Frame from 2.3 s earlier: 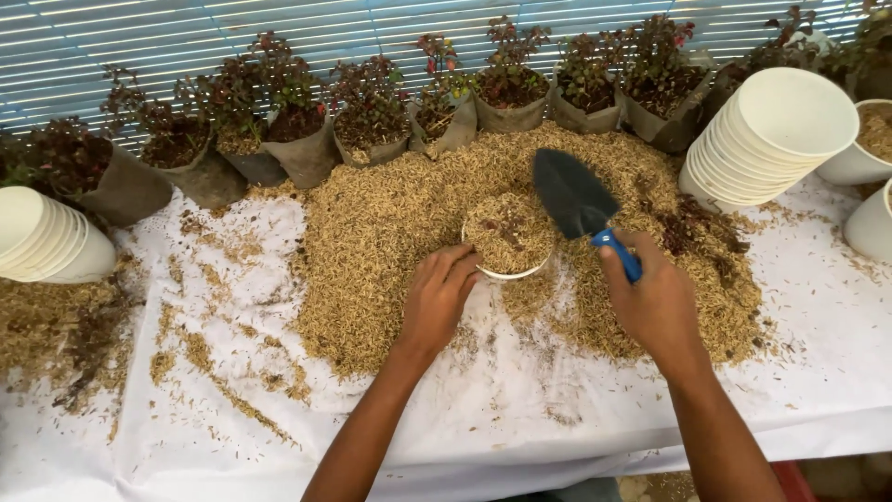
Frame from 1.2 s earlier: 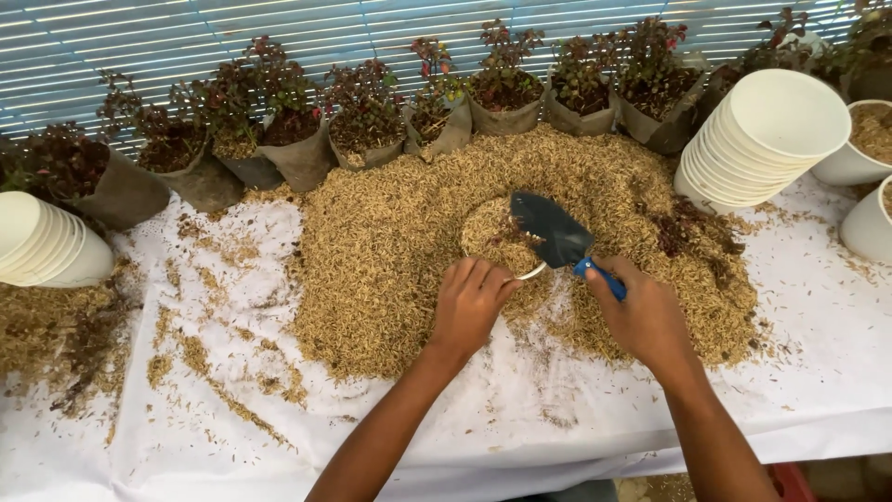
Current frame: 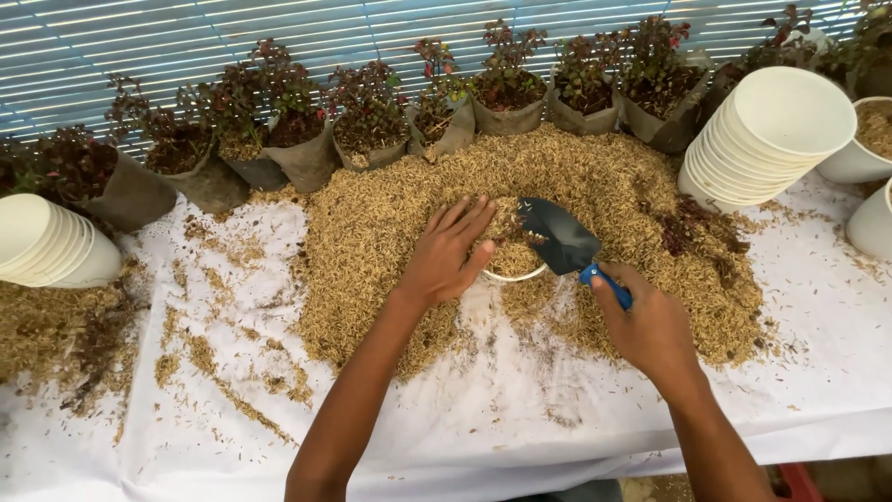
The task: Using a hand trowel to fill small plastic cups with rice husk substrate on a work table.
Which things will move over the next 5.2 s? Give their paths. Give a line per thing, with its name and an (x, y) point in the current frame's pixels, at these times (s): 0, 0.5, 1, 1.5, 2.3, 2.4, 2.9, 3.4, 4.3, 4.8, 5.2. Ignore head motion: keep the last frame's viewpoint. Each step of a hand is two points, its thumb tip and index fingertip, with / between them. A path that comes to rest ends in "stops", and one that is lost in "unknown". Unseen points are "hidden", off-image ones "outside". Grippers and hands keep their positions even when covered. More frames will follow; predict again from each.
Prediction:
hand trowel with blue handle: (570, 247) (562, 225) (566, 246) (571, 269) (548, 306) (543, 302) (615, 328) (582, 275) (592, 238) (567, 237) (562, 237)
left hand: (493, 243)/(496, 203) (494, 228)/(502, 189) (493, 257)/(493, 210) (506, 289)/(485, 228) (474, 276)/(471, 230) (469, 267)/(468, 230) (478, 271)/(479, 259) (489, 275)/(481, 264) (530, 278)/(506, 265) (530, 274)/(485, 216) (532, 275)/(486, 210)
right hand: (596, 286)/(600, 278) (586, 256)/(593, 251) (587, 284)/(592, 277) (597, 314)/(600, 299) (580, 352)/(580, 329) (575, 348)/(577, 325) (648, 367)/(643, 361) (592, 302)/(598, 299) (606, 278)/(614, 262) (582, 276)/(588, 269) (571, 284)/(584, 269)

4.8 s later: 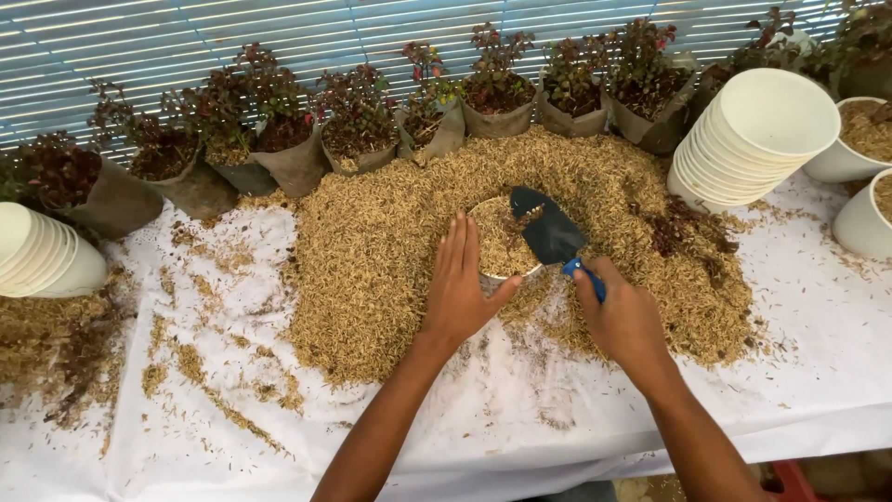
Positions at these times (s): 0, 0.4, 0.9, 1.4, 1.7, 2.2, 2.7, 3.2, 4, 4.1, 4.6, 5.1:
hand trowel with blue handle: (557, 240) (552, 240) (558, 208) (554, 213) (575, 248) (579, 296) (552, 302) (553, 304) (595, 314) (589, 305) (571, 254) (596, 234)
left hand: (520, 278)/(474, 220) (523, 278)/(475, 214) (520, 278)/(487, 224) (521, 289)/(494, 235) (523, 296)/(499, 243) (504, 289)/(478, 238) (464, 273)/(446, 229) (468, 264)/(458, 221) (499, 254)/(488, 211) (499, 252)/(492, 214) (502, 255)/(494, 216) (502, 260)/(492, 218)
right hand: (573, 279)/(578, 271) (561, 287)/(574, 272) (596, 226)/(593, 223) (591, 233)/(589, 227) (606, 277)/(608, 272) (615, 341)/(614, 314) (588, 341)/(587, 314) (591, 342)/(587, 318) (618, 353)/(623, 342) (610, 341)/(617, 334) (572, 287)/(586, 281) (612, 284)/(629, 266)

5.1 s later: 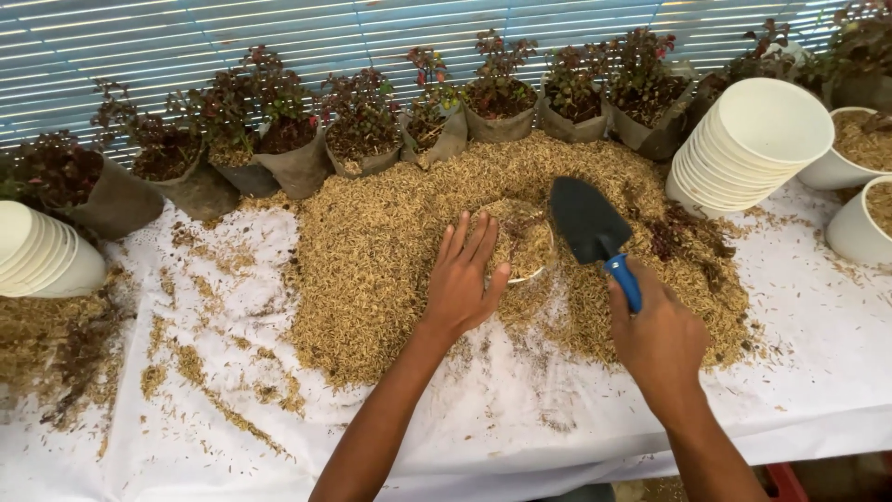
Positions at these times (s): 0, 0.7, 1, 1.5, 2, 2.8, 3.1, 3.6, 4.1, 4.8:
hand trowel with blue handle: (598, 237) (564, 251) (563, 252) (573, 260) (583, 290) (562, 286) (562, 286) (561, 285) (561, 286) (563, 299)
white plastic cup filled with rice husk and a seedling: (509, 243) (509, 243) (509, 243) (509, 243) (510, 243) (498, 243) stops
left hand: (507, 262)/(496, 221) (504, 262)/(493, 215) (503, 267)/(492, 220) (469, 258)/(469, 242) (508, 277)/(465, 257) (474, 269)/(448, 241) (450, 263)/(441, 245) (471, 273)/(449, 258) (463, 259)/(438, 250) (447, 250)/(430, 238)
right hand: (614, 286)/(630, 269) (579, 295)/(589, 278) (576, 295)/(587, 279) (590, 303)/(599, 288) (596, 330)/(605, 317) (570, 325)/(578, 306) (569, 323)/(577, 309) (566, 323)/(578, 310) (566, 322)/(577, 310) (566, 253)/(554, 248)

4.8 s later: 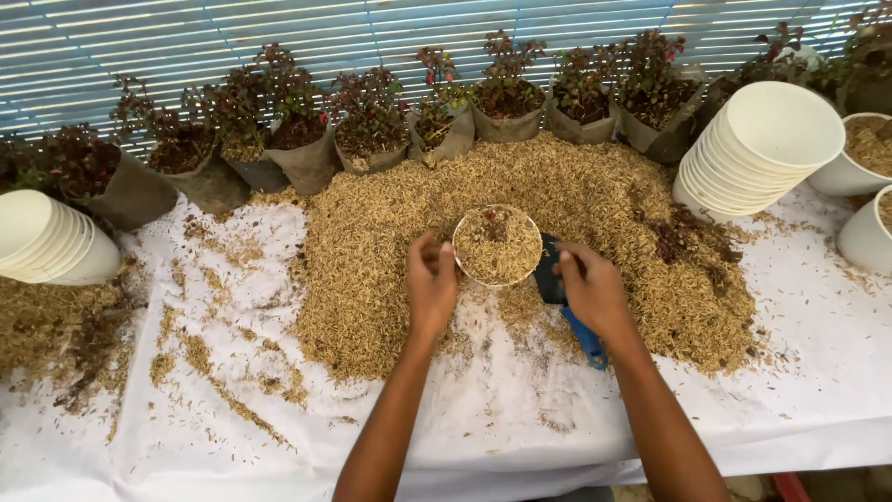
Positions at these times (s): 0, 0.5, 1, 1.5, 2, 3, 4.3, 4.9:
hand trowel with blue handle: (566, 300) (566, 300) (566, 300) (566, 300) (566, 300) (566, 300) (562, 292) (565, 278)
white plastic cup filled with rice husk and a seedling: (498, 247) (494, 245) (493, 247) (497, 247) (420, 213) (257, 209) (254, 198) (254, 198)
left hand: (449, 247)/(433, 235) (454, 253)/(450, 239) (479, 278)/(477, 285) (472, 275)/(469, 284) (389, 251)/(393, 248) (238, 235)/(238, 236) (437, 268)/(444, 270) (451, 266)/(465, 259)
right hand: (567, 252)/(556, 247) (538, 243)/(537, 250) (537, 244)/(536, 262) (541, 253)/(537, 269) (570, 256)/(555, 273) (591, 284)/(578, 292) (564, 339)/(586, 331) (571, 312)/(578, 341)

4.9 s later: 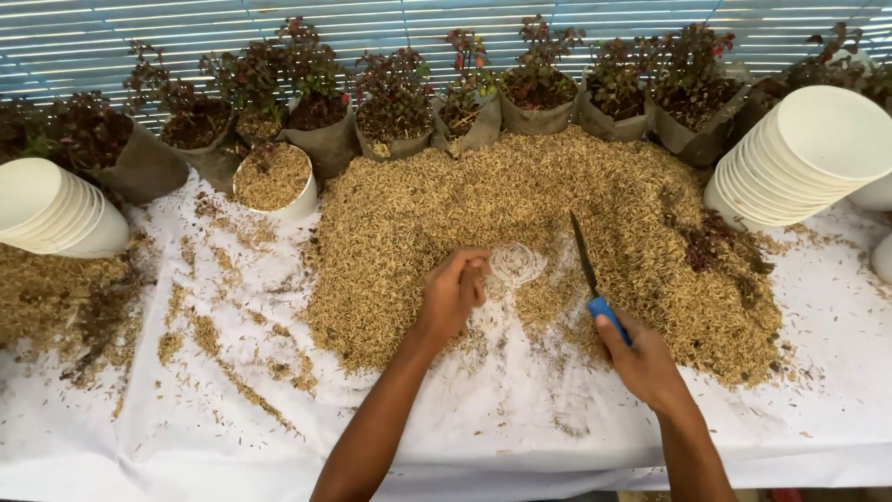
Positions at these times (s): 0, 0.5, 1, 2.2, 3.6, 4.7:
hand trowel with blue handle: (592, 283) (514, 371) (547, 261) (600, 243) (571, 281) (634, 278)
left hand: (476, 265)/(491, 259) (443, 263)/(467, 266) (471, 273)/(486, 282) (480, 281)/(492, 269) (474, 272)/(489, 263) (465, 269)/(480, 262)
right hand: (598, 319)/(603, 349) (545, 389)/(537, 373) (564, 269)/(568, 287) (622, 259)/(623, 281) (594, 302)/(588, 318) (654, 309)/(640, 320)

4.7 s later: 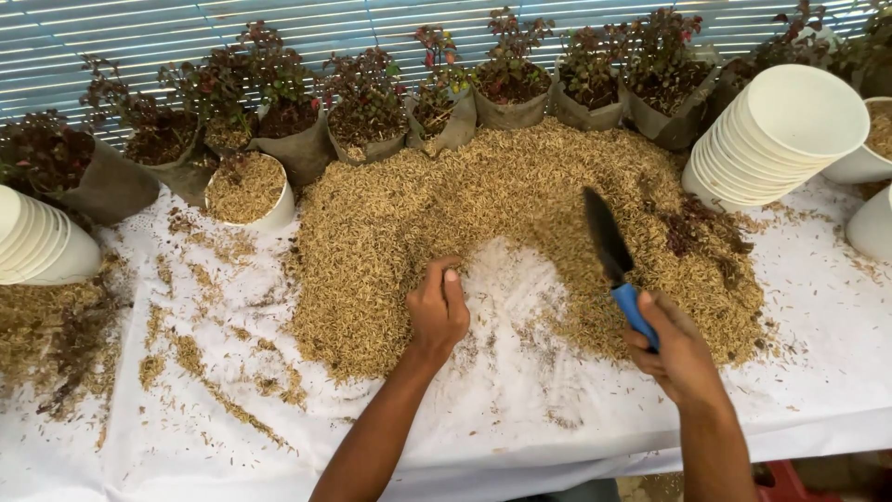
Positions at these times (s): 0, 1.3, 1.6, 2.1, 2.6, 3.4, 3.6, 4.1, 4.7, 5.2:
hand trowel with blue handle: (617, 269) (548, 330) (571, 291) (569, 275) stops
empty white plastic cup with drainage holes: (806, 116) (806, 116) (806, 116) (806, 116) (806, 116) (807, 113) (808, 115) (847, 90) (523, 250) (510, 265)
left hand: (447, 271)/(462, 262) (452, 271)/(466, 262) (453, 273)/(467, 263) (460, 270)/(471, 264) (478, 271)/(474, 281) (475, 274)/(478, 272) (478, 274)/(480, 272) (478, 273)/(478, 284) (516, 304)/(456, 239) (526, 314)/(463, 236)
right hand: (639, 299)/(626, 311) (572, 347)/(575, 347) (588, 314)/(591, 309) (577, 296)/(601, 297) (627, 271)/(624, 263) (808, 189)/(806, 165) (810, 189)/(806, 159) (808, 151)/(825, 145) (549, 298)/(544, 286) (579, 318)/(601, 299)

